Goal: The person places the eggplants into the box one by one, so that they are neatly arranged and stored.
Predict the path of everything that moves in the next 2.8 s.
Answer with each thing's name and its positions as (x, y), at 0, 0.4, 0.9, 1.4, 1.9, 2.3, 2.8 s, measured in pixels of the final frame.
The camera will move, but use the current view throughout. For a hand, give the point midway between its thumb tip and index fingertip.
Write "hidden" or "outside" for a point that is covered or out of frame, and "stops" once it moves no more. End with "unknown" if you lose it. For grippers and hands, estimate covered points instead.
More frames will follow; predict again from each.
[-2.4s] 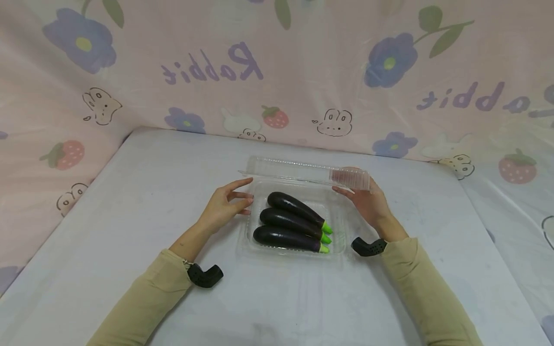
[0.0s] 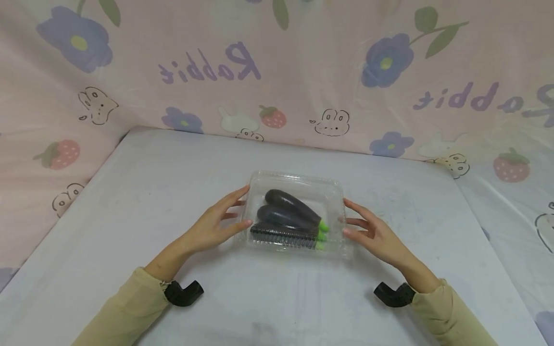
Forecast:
clear plastic clamshell box with eggplants: (295, 214) (295, 206) (294, 197) (294, 198) (294, 198) (295, 197) hidden
left hand: (251, 206) (252, 199) (253, 191) (251, 203) (247, 205) (246, 205) unknown
right hand: (348, 217) (346, 211) (346, 202) (346, 209) (347, 214) (346, 214) unknown

